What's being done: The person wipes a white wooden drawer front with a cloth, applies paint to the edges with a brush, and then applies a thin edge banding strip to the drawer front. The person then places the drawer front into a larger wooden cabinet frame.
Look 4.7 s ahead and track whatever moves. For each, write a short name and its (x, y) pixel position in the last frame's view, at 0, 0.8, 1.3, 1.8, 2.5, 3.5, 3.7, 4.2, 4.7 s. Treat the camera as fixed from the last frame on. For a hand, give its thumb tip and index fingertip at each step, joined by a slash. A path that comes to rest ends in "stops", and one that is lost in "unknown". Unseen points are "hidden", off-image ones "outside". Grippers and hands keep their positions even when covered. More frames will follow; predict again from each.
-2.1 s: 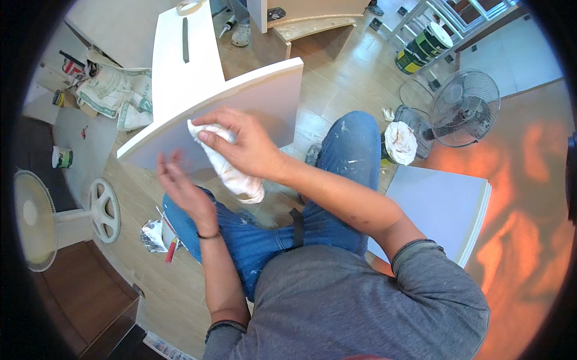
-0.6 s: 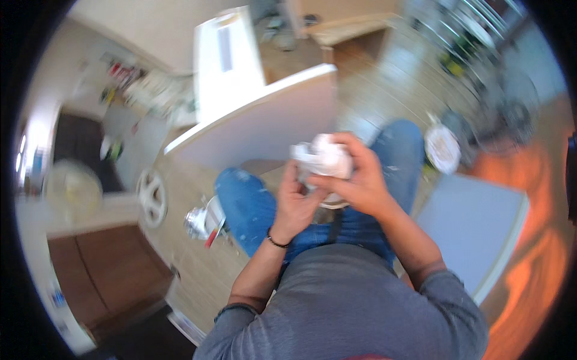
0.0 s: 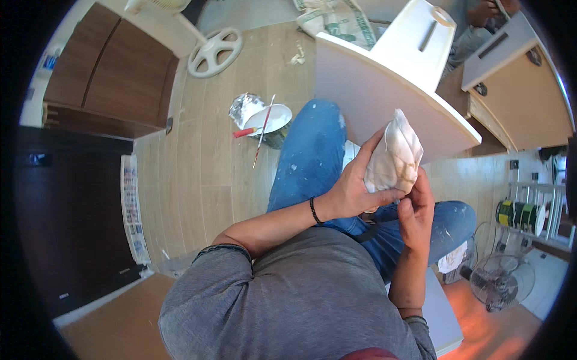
white wiping cloth: (394, 157) (456, 203) (448, 307) (436, 281) (401, 256) hidden hidden hidden hidden
left hand: (397, 193)/(387, 134) (422, 197)/(429, 156) (434, 158)/(441, 153) (408, 151)/(412, 147) (381, 144)/(381, 139) (377, 135)/(377, 132) (382, 148)/(382, 144) (382, 152)/(382, 148) (383, 154)/(383, 150)
right hand: (398, 197)/(405, 159) (440, 226)/(459, 206) (452, 315)/(459, 314) (444, 286)/(445, 282) (409, 256)/(409, 253) (480, 146)/(480, 146) (473, 144)/(475, 142) (476, 140)/(475, 140) (477, 141)/(478, 141)

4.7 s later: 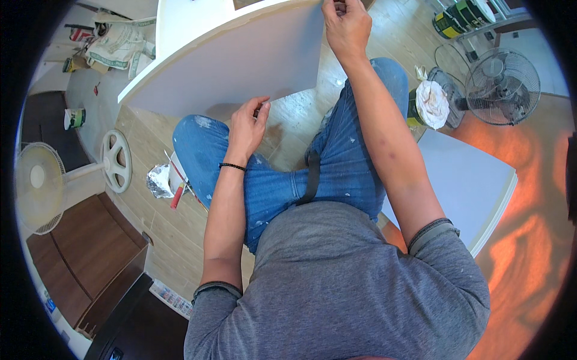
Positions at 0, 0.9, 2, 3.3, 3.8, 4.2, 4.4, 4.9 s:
left hand: (267, 105)/(266, 99) (270, 105)/(268, 99) (273, 106)/(270, 100) (272, 106)/(269, 99) (271, 107)/(269, 101) (272, 106)/(269, 99) (278, 99)/(276, 92) (307, 28)/(302, 33)
right hand: outside outside outside (328, 12)/(333, 9) (327, 7)/(332, 6) (322, 11)/(327, 8) (321, 17)/(324, 15) (317, 24)/(320, 21)

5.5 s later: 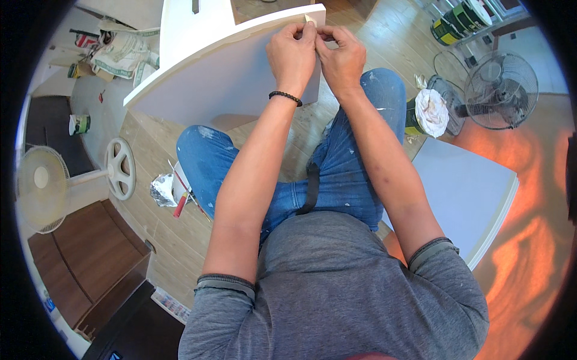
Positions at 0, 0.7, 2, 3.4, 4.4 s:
beige tape strip: (243, 36) (296, 24) (298, 26) (282, 25) (273, 30)
left hand: (311, 25)/(307, 33) (308, 26)/(305, 32) (300, 32)/(295, 36) (272, 29)/(258, 34) (260, 37)/(246, 44)

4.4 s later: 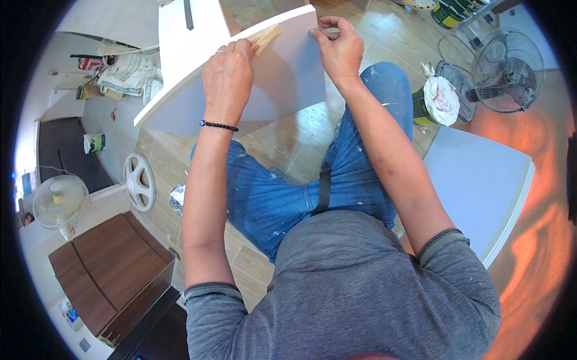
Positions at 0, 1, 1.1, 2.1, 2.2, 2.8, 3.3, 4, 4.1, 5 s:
beige tape strip: (268, 37) (255, 49) (253, 50) (227, 58) (223, 61) (213, 71) (206, 84) (204, 89) (204, 90) (214, 89)
left hand: (256, 46)/(243, 53) (237, 64)/(228, 70) (235, 66)/(226, 72) (202, 82)/(193, 88) (197, 88)/(189, 92) (185, 101)/(179, 105) (179, 121)/(174, 123) (177, 132)/(175, 133) (178, 131)/(176, 131) (202, 86)/(202, 89)
right hand: (314, 32)/(322, 25) (313, 35)/(324, 28) (313, 36)/(324, 28) (313, 29)/(325, 23) (315, 28)/(326, 24) (260, 61)/(264, 62) (229, 64)/(228, 70) (224, 70)/(223, 72) (224, 70)/(223, 73) (218, 94)/(215, 95)

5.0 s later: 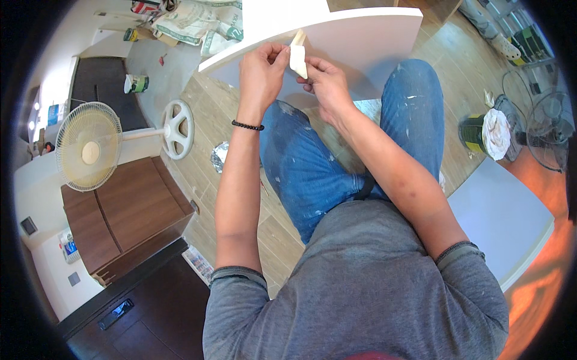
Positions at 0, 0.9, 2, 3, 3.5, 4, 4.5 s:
beige tape strip: (298, 56) (259, 72) (243, 69) (214, 81) (201, 91) (190, 100) (187, 104)
left hand: (287, 49)/(284, 52) (246, 78)/(246, 80) (234, 70)/(232, 71) (199, 97)/(197, 98) (183, 111)/(183, 110) (173, 125)/(173, 124) (169, 132)/(167, 130)
right hand: (301, 61)/(296, 62) (272, 51)/(271, 56) (284, 54)/(281, 55) (286, 45)/(284, 51) stops

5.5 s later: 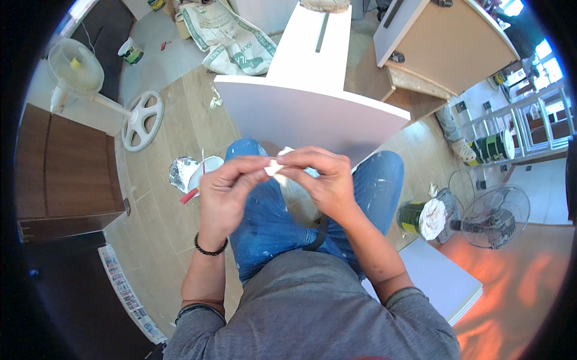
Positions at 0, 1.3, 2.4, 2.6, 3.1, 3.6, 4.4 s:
beige tape strip: (278, 167) hidden (356, 211) (372, 204) (409, 232) hidden hidden
right hand: (286, 168)/(282, 155) (411, 180)/(407, 174) (360, 211)/(352, 195) (362, 215)/(365, 196) (413, 232)/(413, 231) (428, 234)/(426, 234) (429, 136)/(440, 122)

